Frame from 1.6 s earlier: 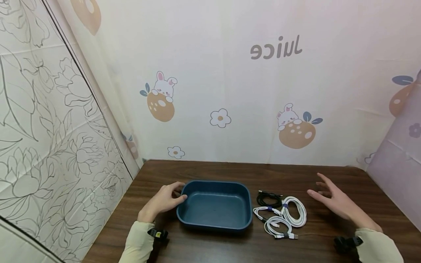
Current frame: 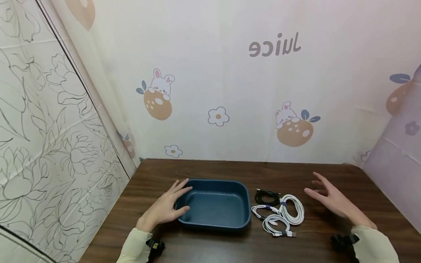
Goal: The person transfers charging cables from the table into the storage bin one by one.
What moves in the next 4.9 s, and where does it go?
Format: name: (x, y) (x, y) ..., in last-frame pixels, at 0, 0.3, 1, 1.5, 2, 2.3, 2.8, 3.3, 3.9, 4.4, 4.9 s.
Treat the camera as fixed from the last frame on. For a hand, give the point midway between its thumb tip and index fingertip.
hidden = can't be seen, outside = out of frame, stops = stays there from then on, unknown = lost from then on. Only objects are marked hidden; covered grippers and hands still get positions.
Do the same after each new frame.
right hand: (319, 181) (313, 185) (303, 196) (303, 200) (302, 201) (302, 200) (303, 200) (303, 198) (305, 188) (296, 181) (286, 176)

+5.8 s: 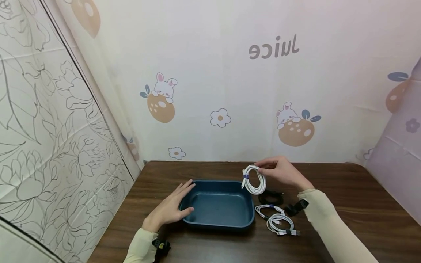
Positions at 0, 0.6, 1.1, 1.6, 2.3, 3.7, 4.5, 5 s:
thick coiled white cable: (254, 180) (254, 180) (254, 180) (254, 180) (204, 196) (203, 207) (203, 211) (203, 211)
right hand: (263, 170) (244, 172) (234, 176) (224, 179) (214, 185) (205, 198) (205, 198) (212, 182)

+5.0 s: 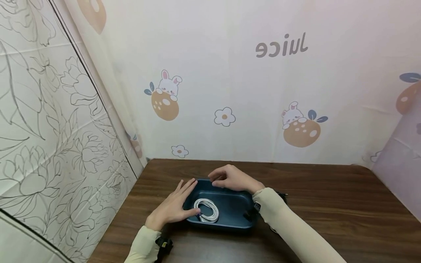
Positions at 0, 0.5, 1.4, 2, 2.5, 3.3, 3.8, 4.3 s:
coiled black cable: (282, 197) (282, 197) (282, 197) (282, 197) (282, 197) (282, 197) (273, 195) (272, 196)
right hand: (216, 182) (232, 179) (271, 182) (292, 175) (295, 180) (288, 188) (287, 194) (286, 196)

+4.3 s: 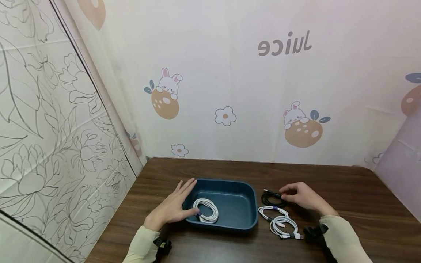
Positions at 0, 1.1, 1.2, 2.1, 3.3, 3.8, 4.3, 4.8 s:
coiled black cable: (274, 199) (274, 198) (274, 199) (276, 192) (279, 186) (277, 185) (273, 184) (266, 179)
right hand: (287, 197) (289, 197) (289, 197) (291, 191) (296, 184) (294, 184) (290, 182) (283, 176)

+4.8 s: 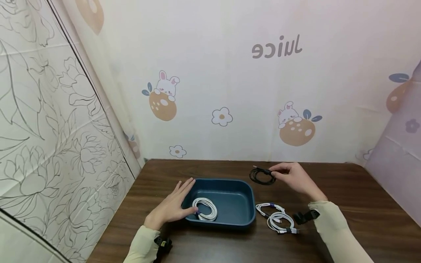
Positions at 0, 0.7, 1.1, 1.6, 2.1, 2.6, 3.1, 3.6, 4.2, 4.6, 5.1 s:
coiled black cable: (262, 176) (250, 173) (244, 174) (236, 174) (230, 175) (223, 177) (219, 179) (216, 180) (214, 185) (212, 189) (211, 194)
right hand: (278, 173) (265, 169) (258, 170) (251, 170) (243, 171) (237, 173) (232, 174) (228, 175) (225, 179) (223, 181) (221, 185)

